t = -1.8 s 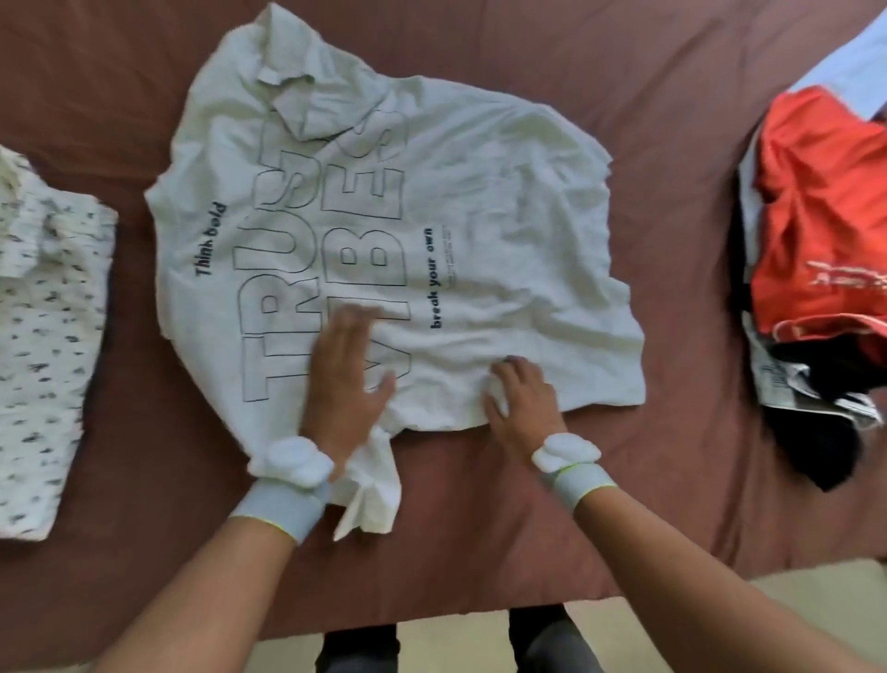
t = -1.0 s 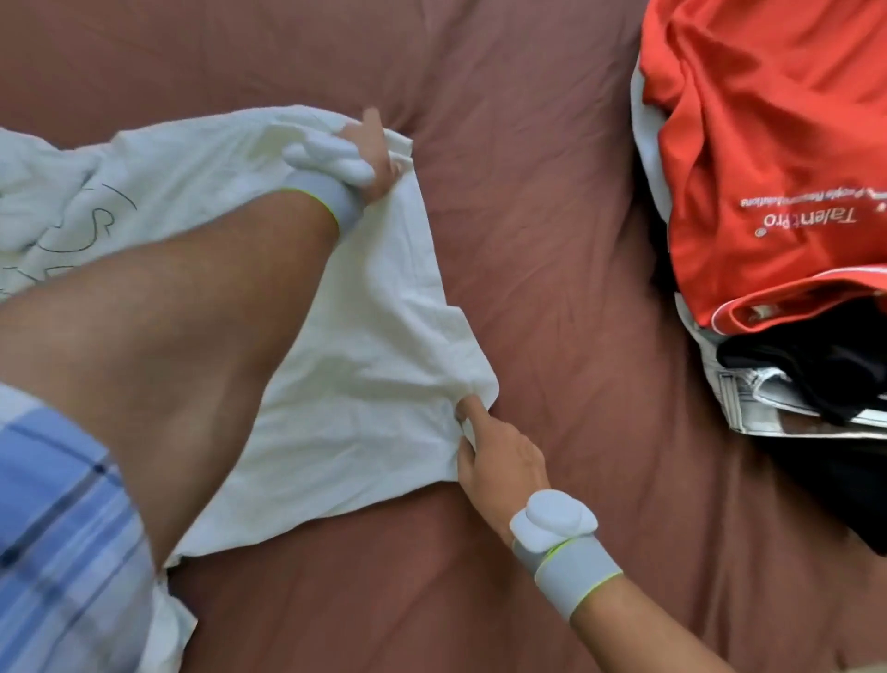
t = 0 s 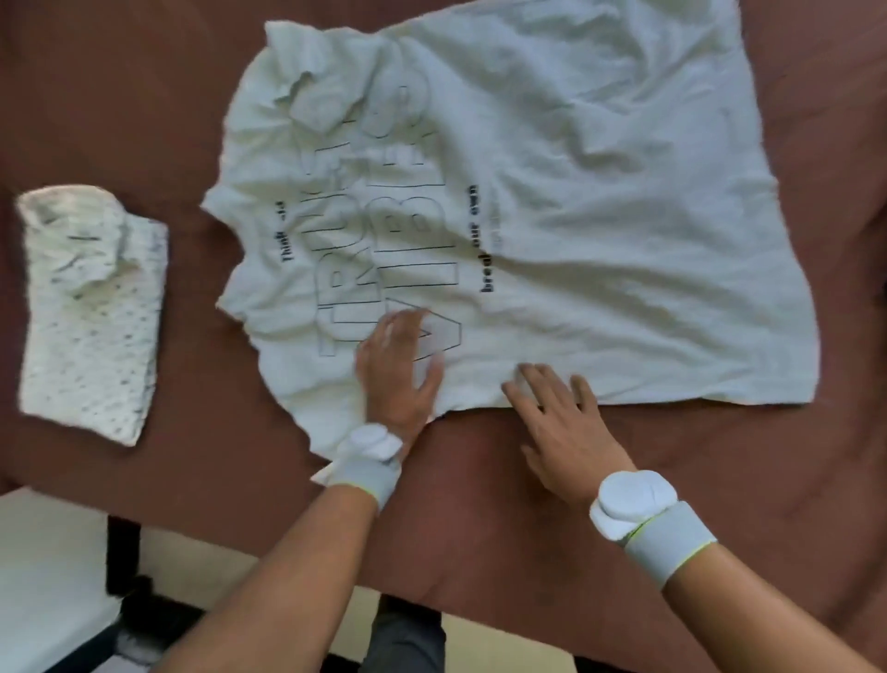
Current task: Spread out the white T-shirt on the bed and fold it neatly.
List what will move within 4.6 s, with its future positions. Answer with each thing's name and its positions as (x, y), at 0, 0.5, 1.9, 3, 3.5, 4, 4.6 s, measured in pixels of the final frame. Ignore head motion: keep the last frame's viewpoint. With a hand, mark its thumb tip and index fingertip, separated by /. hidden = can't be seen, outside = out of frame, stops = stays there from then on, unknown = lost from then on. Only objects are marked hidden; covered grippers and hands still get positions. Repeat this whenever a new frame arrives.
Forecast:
white printed T-shirt: (513, 215) (452, 245) (452, 172) (416, 325) (429, 315) (426, 321) (409, 322)
left hand: (436, 353)/(417, 312) (321, 426)/(324, 426) (267, 224)/(269, 216) (215, 437)/(237, 412) (264, 322)/(259, 286) (261, 291)/(279, 280) (240, 411)/(256, 386)
right hand: (537, 461)/(515, 390) (345, 458)/(348, 418) (636, 215)/(625, 137) (563, 456)/(553, 431) (330, 375)/(315, 330) (309, 345)/(304, 339) (363, 392)/(343, 384)

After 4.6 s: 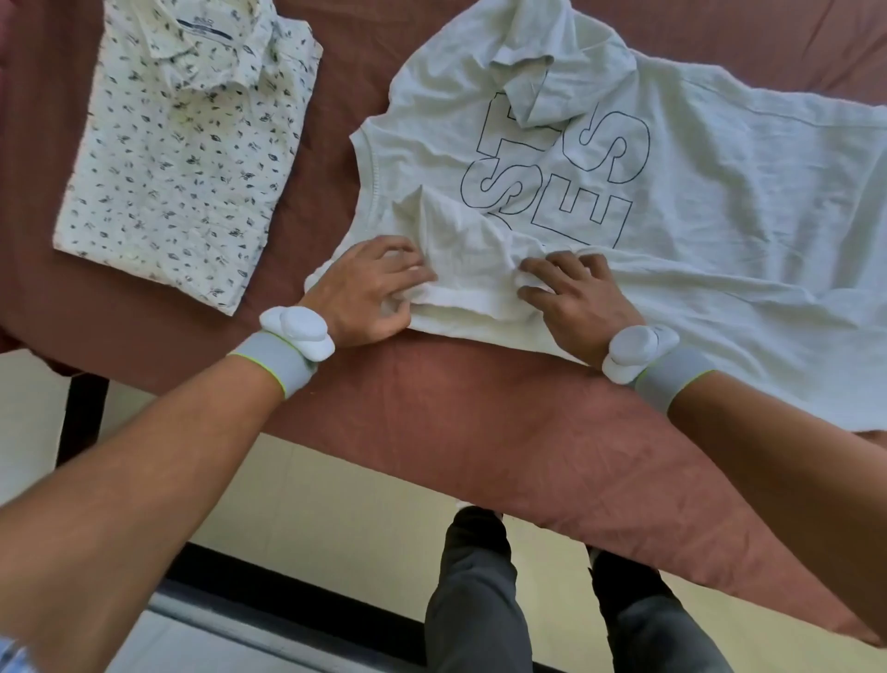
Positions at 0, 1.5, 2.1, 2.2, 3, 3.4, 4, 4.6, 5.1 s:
white printed T-shirt: (638, 229) (615, 225) (615, 225) (615, 225) (644, 223) (634, 220) (633, 243) (633, 243) (615, 266)
left hand: (407, 292)/(429, 268) (657, 410)/(678, 333) (767, 410)/(796, 362) (787, 409)/(804, 359) outside/(885, 321) (866, 324)/outside (504, 366)/(511, 301) (435, 351)/(458, 320) (546, 48)/(513, 68)
right hand: (556, 297)/(529, 285) (713, 408)/(758, 339) (819, 425)/(847, 379) (824, 416)/(851, 375) (866, 429)/outside (869, 433)/outside (773, 424)/(761, 347) (818, 437)/(760, 368) (734, 174)/(741, 115)

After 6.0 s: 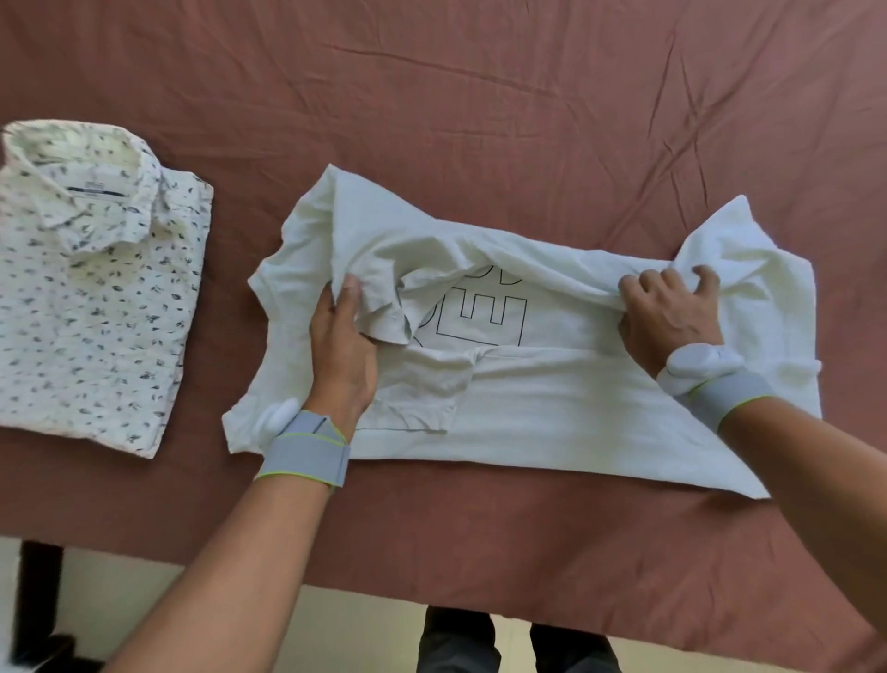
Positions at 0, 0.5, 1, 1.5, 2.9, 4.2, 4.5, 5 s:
white printed T-shirt: (527, 347) (530, 358) (521, 359) (519, 360) (536, 355) (527, 368) (535, 368) (542, 369)
left hand: (365, 276)/(364, 263) (376, 369)/(369, 354) (376, 357)/(374, 365) (368, 365)/(367, 366) (306, 246)/(310, 248) (693, 331)/(688, 324) (672, 372)/(671, 367) (701, 380)/(698, 355)
right hand: (651, 318)/(647, 296) (657, 329)/(662, 328) (697, 351)/(718, 346) (620, 334)/(624, 276) (433, 433)/(386, 408) (826, 324)/(847, 336) (813, 318)/(852, 333) (834, 304)/(845, 293)

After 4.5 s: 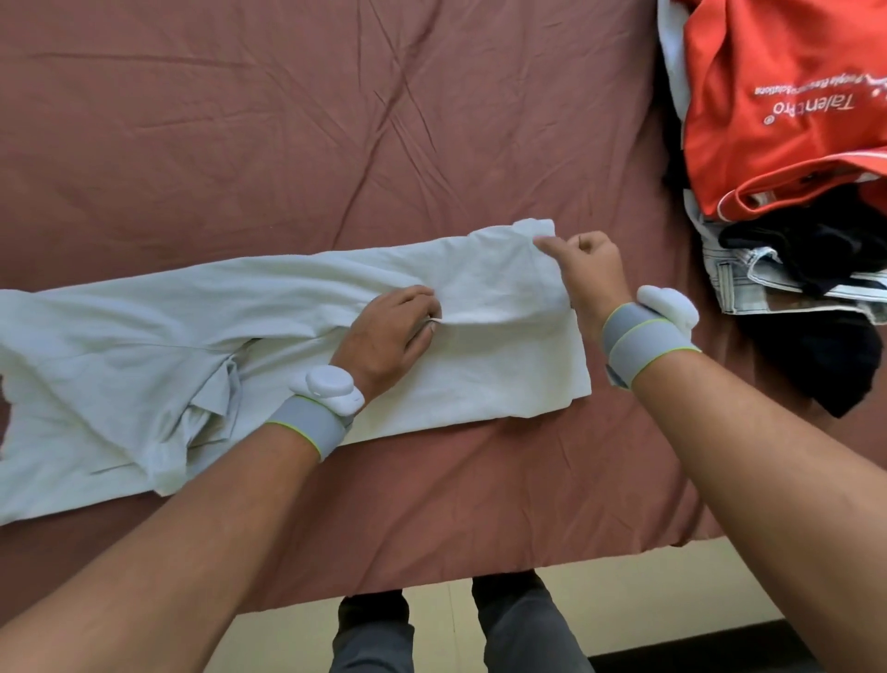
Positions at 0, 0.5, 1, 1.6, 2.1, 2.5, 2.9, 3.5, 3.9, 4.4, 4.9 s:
white printed T-shirt: (284, 354) (293, 353) (299, 354) (297, 352) (243, 372) (239, 371) (252, 370) (262, 369) (278, 359) (288, 349) (295, 352)
left hand: (429, 321)/(433, 317) (452, 322)/(450, 298) (422, 336)/(398, 276) (76, 396)/(72, 389) (38, 372)/(34, 366) (54, 399)/(50, 381) (137, 448)/(107, 422) (99, 449)/(73, 428) (206, 496)/(169, 466) (171, 509)/(173, 493) (184, 527)/(190, 512)
right hand: (532, 237)/(564, 244) (555, 219)/(563, 206) (444, 335)/(449, 265) (173, 447)/(172, 396) (145, 465)/(150, 462) (130, 401)/(136, 415) (178, 485)/(148, 479) (250, 390)/(264, 406) (263, 418)/(264, 399) (296, 406)/(276, 396) (314, 422)/(297, 417)

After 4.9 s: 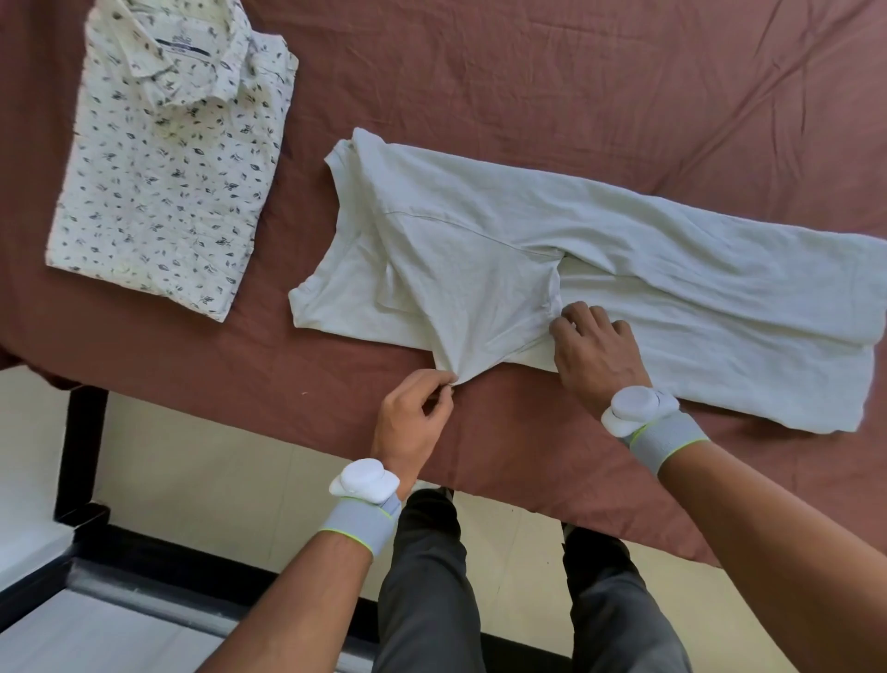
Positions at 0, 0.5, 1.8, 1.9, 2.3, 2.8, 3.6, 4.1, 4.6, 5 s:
white printed T-shirt: (589, 280) (586, 280) (586, 274) (581, 277) (570, 276) (574, 276) (572, 276) (678, 276) (717, 320) (748, 328)
left hand: (442, 391)/(452, 381) (443, 360)/(456, 333) (454, 228)/(451, 213) (446, 230)/(442, 223) (421, 225)/(417, 217) (379, 270)/(322, 232) (374, 153)/(370, 171) (722, 167)/(717, 152) (802, 243)/(802, 229) (861, 227)/(875, 228)
right hand: (573, 349)/(566, 338) (495, 382)/(483, 306) (528, 236)/(531, 225) (534, 207)/(534, 201) (534, 204)/(539, 188) (428, 333)/(446, 237) (422, 284)/(421, 226) (649, 301)/(619, 273) (728, 352)/(730, 342) (784, 385)/(813, 382)

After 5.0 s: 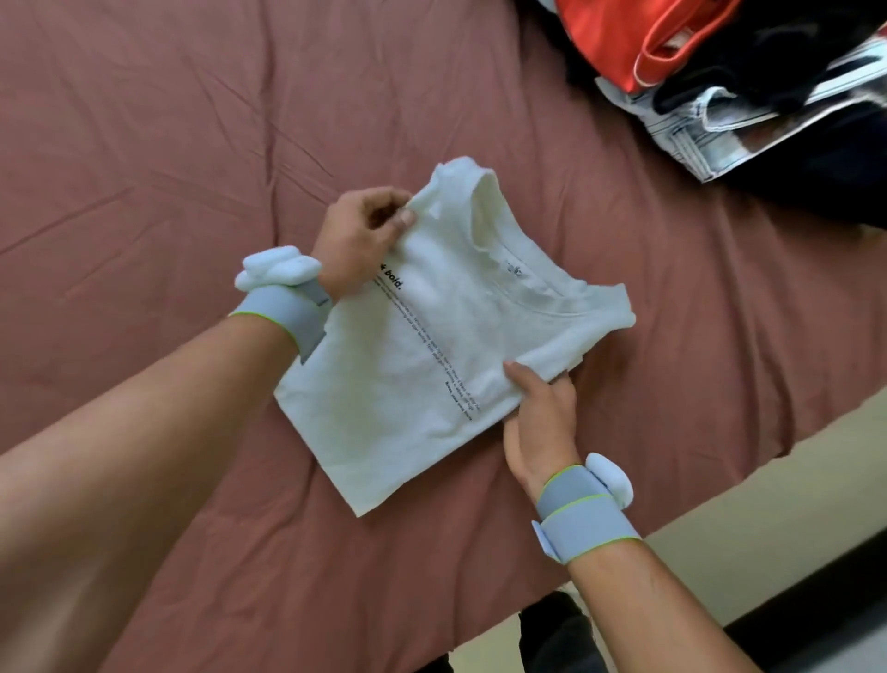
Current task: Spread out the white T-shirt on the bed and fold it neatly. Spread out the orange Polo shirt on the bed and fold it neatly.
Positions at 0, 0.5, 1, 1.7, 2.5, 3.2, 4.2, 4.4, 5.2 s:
white printed T-shirt: (441, 340) (434, 333) (363, 398) (328, 401) (148, 499) (163, 526) (138, 534) stops
left hand: (412, 209)/(421, 201) (321, 325)/(309, 321) (213, 509)/(220, 494) (221, 462)/(209, 402) (15, 671)/(33, 636) outside (92, 584)/(73, 528) (166, 541)/(159, 469) (543, 282)/(502, 249)
right hand: (501, 364)/(520, 339) (434, 410)/(503, 407) (377, 485)/(391, 471) (301, 474)/(316, 404) (108, 640)/(147, 556) (93, 513)/(92, 445) (97, 603)/(103, 522) (229, 522)/(237, 449) (544, 339)/(549, 254)

